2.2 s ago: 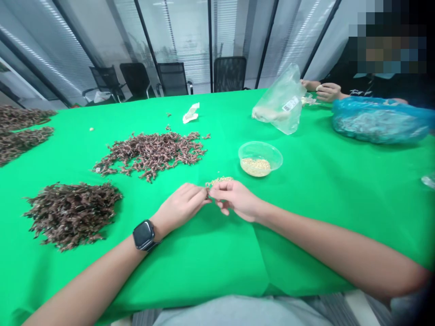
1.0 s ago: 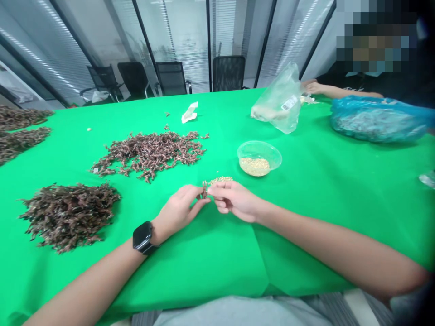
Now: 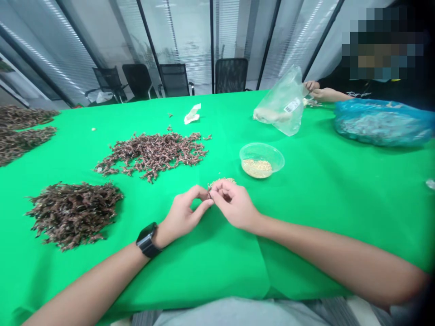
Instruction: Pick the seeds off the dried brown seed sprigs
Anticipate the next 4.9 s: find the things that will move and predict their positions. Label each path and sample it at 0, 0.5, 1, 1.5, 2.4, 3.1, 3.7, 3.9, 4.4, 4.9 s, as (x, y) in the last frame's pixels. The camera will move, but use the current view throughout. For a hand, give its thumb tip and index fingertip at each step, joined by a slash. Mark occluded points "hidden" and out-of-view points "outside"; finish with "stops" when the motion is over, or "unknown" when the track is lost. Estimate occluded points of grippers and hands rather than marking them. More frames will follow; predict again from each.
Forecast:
left hand: (211, 202)/(208, 200) (210, 197)/(209, 200) (210, 204)/(210, 199) (203, 187)/(207, 188) (203, 193)/(203, 194) (203, 191)/(203, 192) (205, 194)/(203, 195) (204, 193)/(204, 194) (203, 196)/(204, 199) (205, 198)/(203, 203)
right hand: (210, 194)/(212, 196) (211, 194)/(211, 195) (210, 191)/(213, 198) (205, 196)/(204, 203) (207, 202)/(211, 208) (208, 200)/(216, 208) (210, 202)/(215, 211) (209, 202)/(214, 210) (210, 204)/(216, 212) (204, 208)/(212, 215)

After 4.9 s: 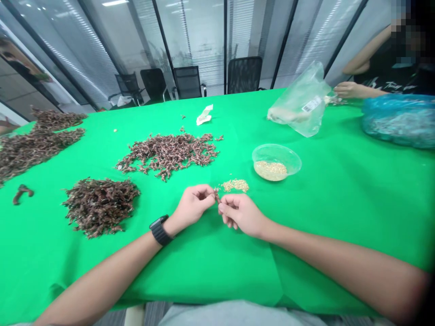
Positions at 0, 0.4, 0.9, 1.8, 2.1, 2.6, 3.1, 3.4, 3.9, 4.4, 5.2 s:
right hand: (216, 208)/(224, 215) (218, 203)/(225, 213) (218, 203)/(224, 212) (221, 202)/(230, 212) (221, 204)/(230, 213) (216, 205)/(225, 214) (224, 202)/(230, 209) (216, 206)/(226, 214) (218, 210)/(227, 218) (219, 205)/(226, 212) (220, 199)/(227, 209)

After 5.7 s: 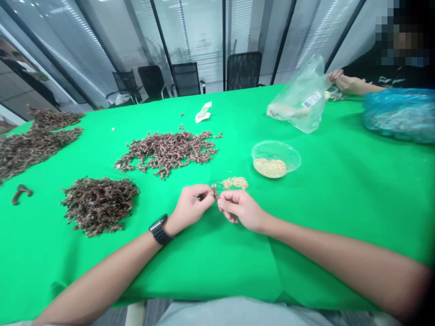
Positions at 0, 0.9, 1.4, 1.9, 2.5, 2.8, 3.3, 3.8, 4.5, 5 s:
dried brown seed sprig: (215, 195) (210, 187) (213, 189) (219, 193) (220, 192) (220, 193) (218, 194) stops
left hand: (212, 196)/(212, 205) (211, 183)/(212, 184) (210, 185)/(214, 184) (216, 192)/(218, 182) (219, 196)/(218, 195) (217, 195)/(217, 196) (217, 195)/(215, 196) (219, 196)/(214, 204) (219, 194)/(217, 199) (221, 195)/(216, 200)
right hand: (216, 203)/(225, 211) (212, 202)/(210, 199) (216, 196)/(214, 187) (221, 197)/(217, 202) (219, 193)/(218, 200) (219, 194)/(218, 202) (219, 196)/(219, 203) (224, 196)/(219, 203) (225, 196)/(224, 200) (224, 201)/(226, 207)

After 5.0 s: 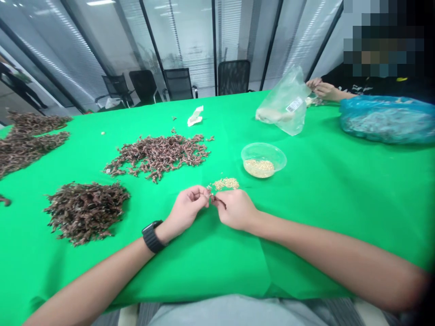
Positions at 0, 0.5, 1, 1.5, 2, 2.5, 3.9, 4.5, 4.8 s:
right hand: (216, 202)/(218, 208) (210, 211)/(218, 218) (216, 199)/(218, 204) (215, 202)/(217, 207) (215, 202)/(218, 207) (213, 208)/(219, 217) (217, 198)/(219, 201) (219, 201)/(220, 203) (218, 201)/(221, 204)

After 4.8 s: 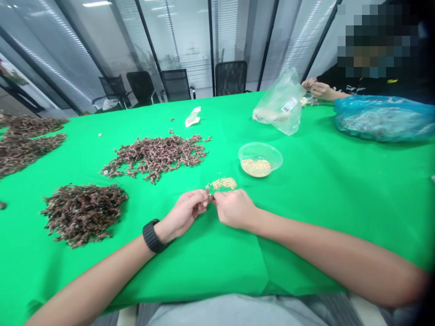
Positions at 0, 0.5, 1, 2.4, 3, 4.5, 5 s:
dried brown seed sprig: (211, 197) (210, 197) (211, 203) (211, 197) (211, 200) (217, 204) (218, 204)
left hand: (210, 197)/(205, 204) (210, 198)/(207, 200) (207, 204)/(208, 206) (209, 197)/(206, 201) (210, 201)/(207, 202) (59, 240)/(60, 246) (103, 248)/(111, 237)
right hand: (216, 201)/(219, 203) (213, 203)/(216, 207) (210, 211)/(219, 219) (215, 198)/(217, 202) (214, 204)/(217, 209) (211, 205)/(209, 206) (211, 205)/(209, 206)

